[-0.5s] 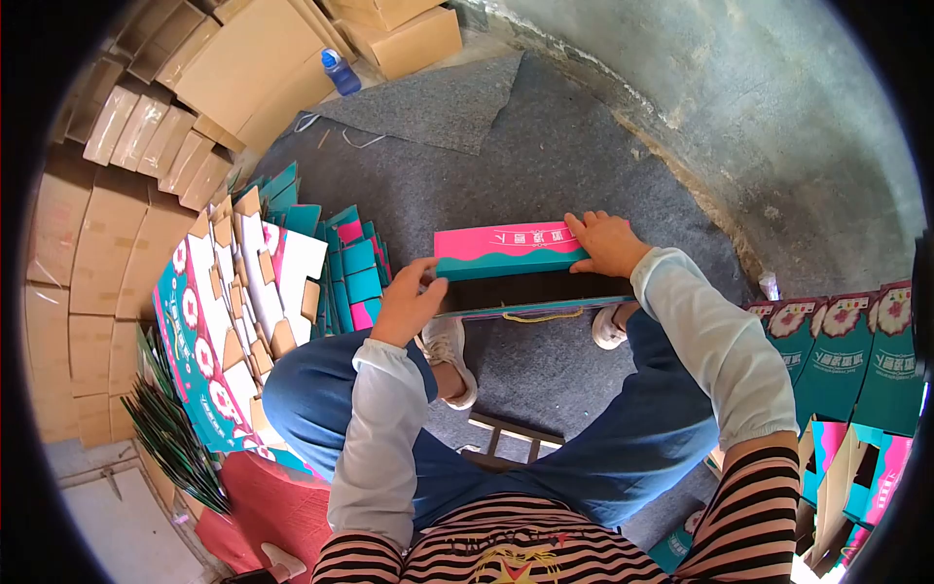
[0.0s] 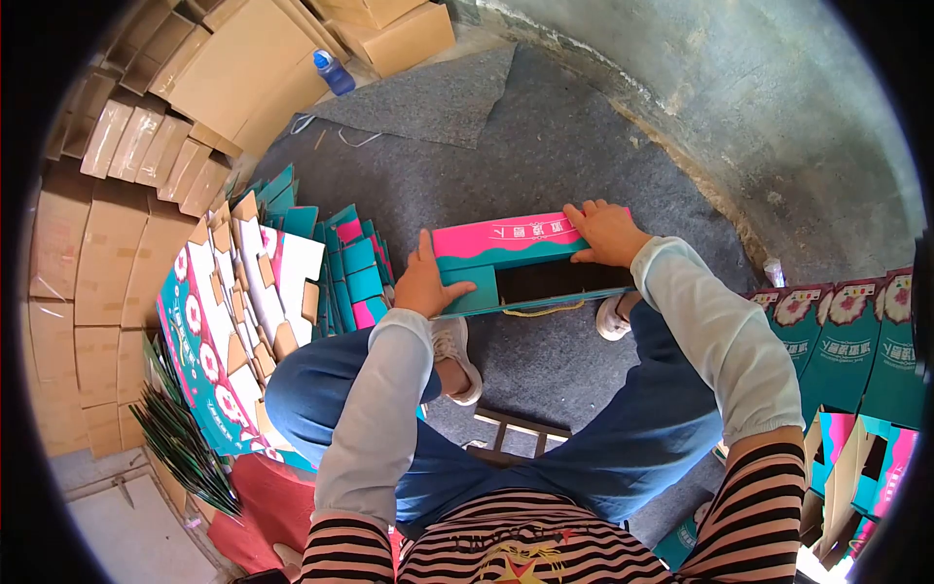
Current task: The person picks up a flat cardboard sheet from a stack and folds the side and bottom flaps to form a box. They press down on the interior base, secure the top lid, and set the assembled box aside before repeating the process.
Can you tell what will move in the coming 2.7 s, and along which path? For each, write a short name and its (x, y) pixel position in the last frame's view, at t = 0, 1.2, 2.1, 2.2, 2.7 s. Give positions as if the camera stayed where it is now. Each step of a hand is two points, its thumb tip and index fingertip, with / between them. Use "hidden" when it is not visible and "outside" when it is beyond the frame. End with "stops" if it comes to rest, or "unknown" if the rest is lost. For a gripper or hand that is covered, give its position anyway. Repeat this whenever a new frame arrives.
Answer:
teal and pink cardboard gift box: (525, 263) (537, 261) (541, 260) (542, 255) (885, 249)
left hand: (467, 282)/(429, 235) (462, 269)/(429, 264) (459, 272)/(436, 270) (459, 270)/(436, 267) (743, 127)/(687, 32)
right hand: (577, 259)/(573, 212) (612, 271)/(629, 236) (616, 263)/(628, 251) (620, 257)/(631, 250) unknown

